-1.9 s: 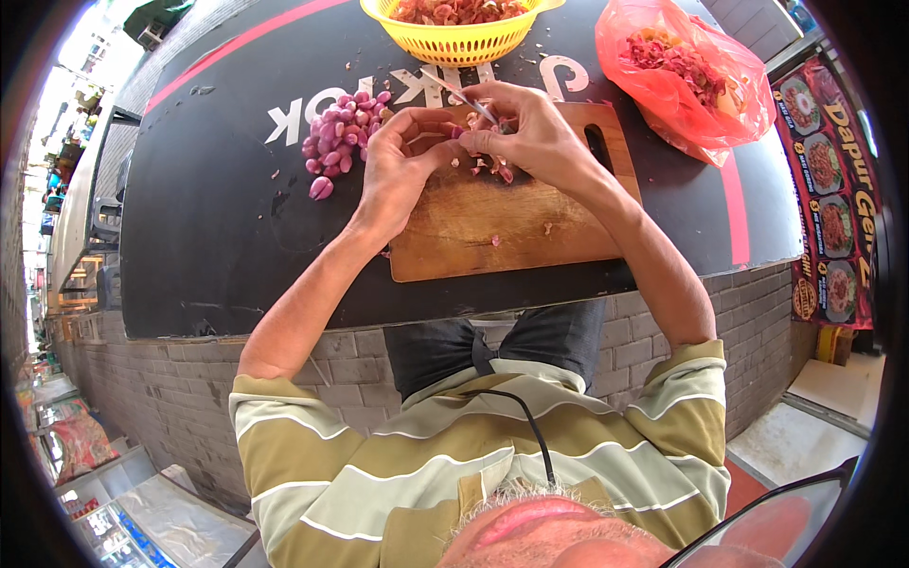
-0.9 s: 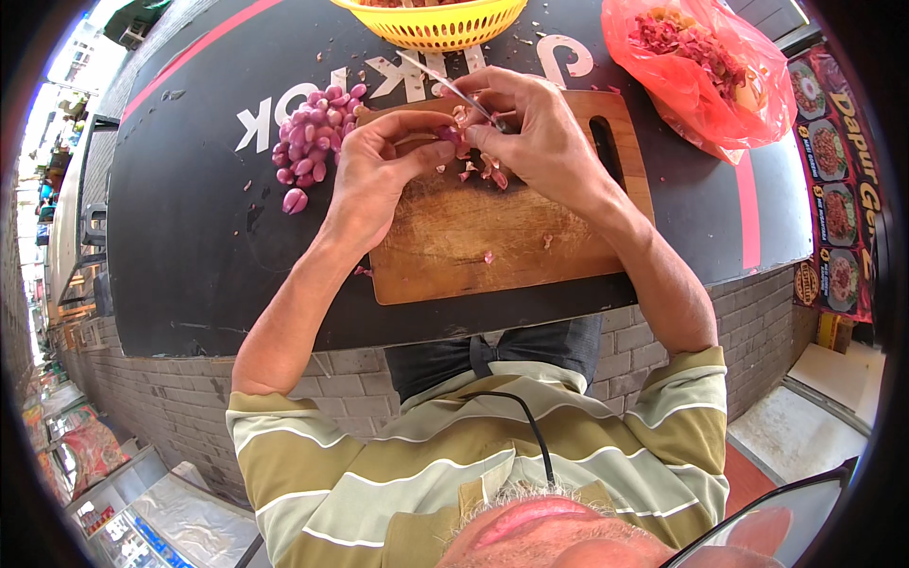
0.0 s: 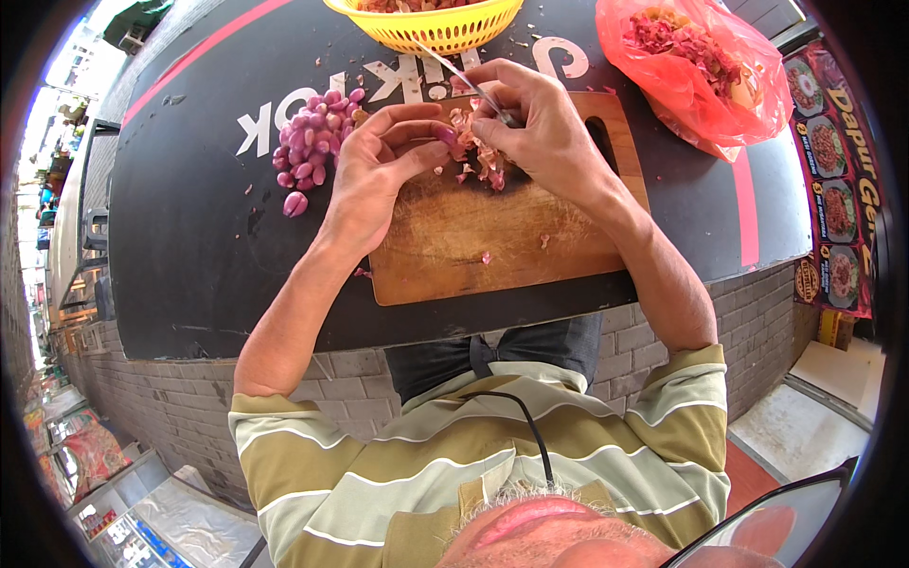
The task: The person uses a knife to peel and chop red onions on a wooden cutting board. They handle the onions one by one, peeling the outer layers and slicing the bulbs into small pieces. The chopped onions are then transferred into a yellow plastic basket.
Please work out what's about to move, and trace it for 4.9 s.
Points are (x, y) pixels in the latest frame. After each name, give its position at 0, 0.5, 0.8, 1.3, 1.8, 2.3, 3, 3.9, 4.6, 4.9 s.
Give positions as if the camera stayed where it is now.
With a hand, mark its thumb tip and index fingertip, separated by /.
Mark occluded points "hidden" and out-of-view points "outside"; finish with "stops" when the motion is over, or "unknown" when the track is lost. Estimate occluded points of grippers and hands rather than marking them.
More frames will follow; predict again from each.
small kitchen knife: (477, 91) (453, 100) (463, 90) (452, 134) (459, 113) (471, 87) (468, 99) (472, 103) (479, 111) (503, 88)
small purple shallot: (447, 136) (424, 121) (415, 117) (415, 119) (407, 121) (415, 120) (414, 124) (453, 133) (457, 140) (425, 124)
left hand: (444, 147)/(441, 114) (404, 122)/(420, 98) (401, 119)/(415, 93) (410, 131)/(406, 94) (409, 128)/(403, 94) (403, 126)/(412, 107) (393, 119)/(416, 106) (447, 141)/(456, 126) (446, 147)/(456, 129) (425, 141)/(423, 121)
right hand: (473, 119)/(460, 87) (464, 112)/(455, 104) (478, 109)/(466, 87) (455, 147)/(433, 110) (474, 126)/(450, 107) (489, 104)/(462, 88) (482, 109)/(452, 91) (468, 129)/(465, 130) (477, 125)/(478, 131) (492, 105)/(503, 111)

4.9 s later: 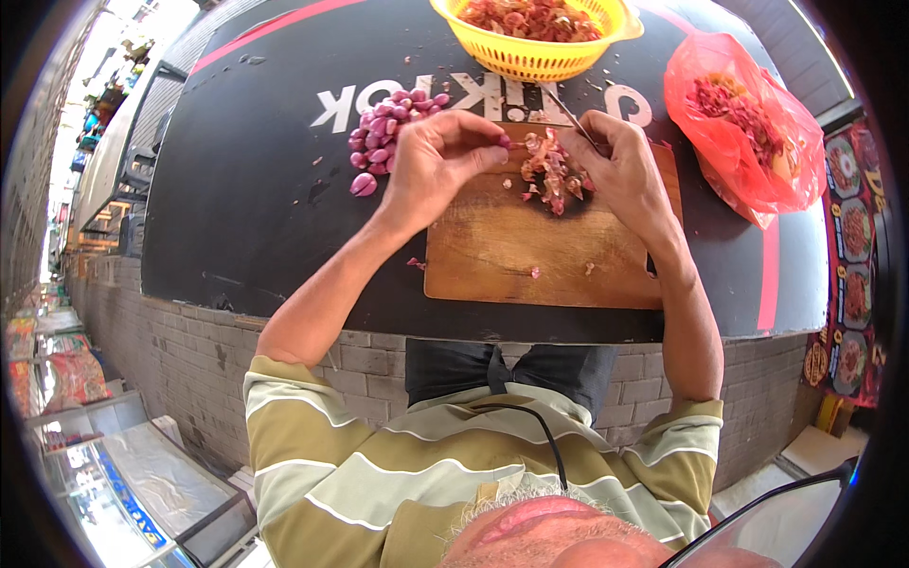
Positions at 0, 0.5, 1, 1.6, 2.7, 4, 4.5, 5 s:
small kitchen knife: (577, 124) (580, 135) (584, 107) (627, 185) (613, 241) (564, 172) (590, 206) (595, 131)
small purple shallot: (503, 141) (374, 116) hidden hidden hidden hidden hidden hidden
small pink shallot: hidden hidden (592, 183) (592, 183) (576, 139) (451, 80) (509, 151) (519, 155)
small heap of shallot peels: (552, 170) (552, 170) (552, 170) (552, 170) (552, 170) (547, 115) (546, 104) (546, 104)
left hand: (500, 156)/(502, 138) (393, 122)/(399, 107) (356, 74)/(358, 69) (534, 296)/(546, 280) (578, 157)/(579, 144) (458, 89)/(458, 73) (511, 165)/(510, 150) (504, 173)/(511, 135)
right hand: (565, 138)/(572, 145) (564, 143)/(566, 134) (579, 122)/(577, 120) (638, 192)/(634, 179) (603, 247)/(590, 231) (558, 167)/(549, 151) (598, 208)/(588, 192) (602, 137)/(604, 123)

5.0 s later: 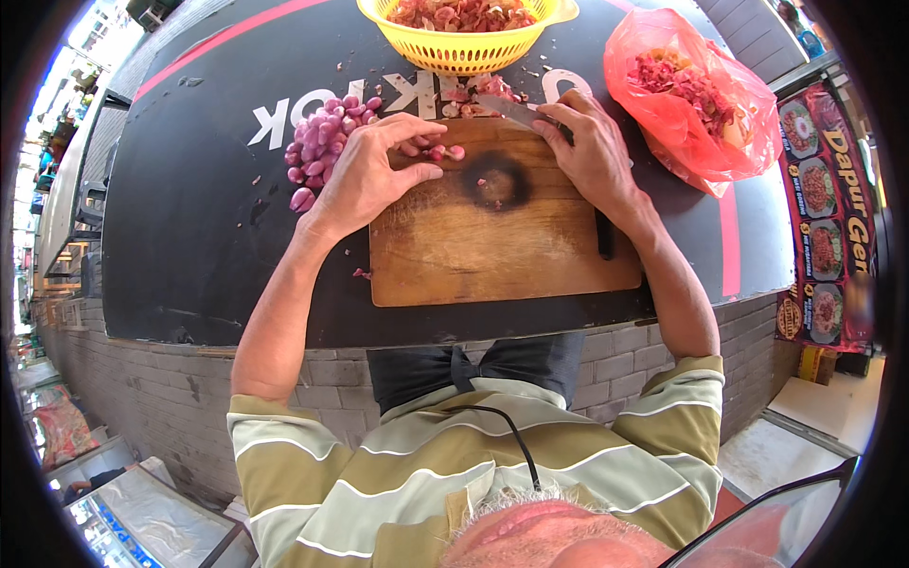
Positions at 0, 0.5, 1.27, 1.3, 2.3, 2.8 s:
small kitchen knife: (534, 118) (540, 145) (505, 177) (506, 178) (488, 166) (509, 182)
left hand: (442, 171)/(446, 132) (451, 173)/(450, 151) (442, 171)/(448, 157) (442, 171)/(448, 157) (439, 167)/(450, 152) (471, 173)/(461, 160)
right hand: (541, 124)/(542, 110) (555, 149)/(561, 134) (523, 194)/(502, 164) (522, 194)/(502, 165) (515, 199)/(500, 180) (524, 196)/(497, 156)

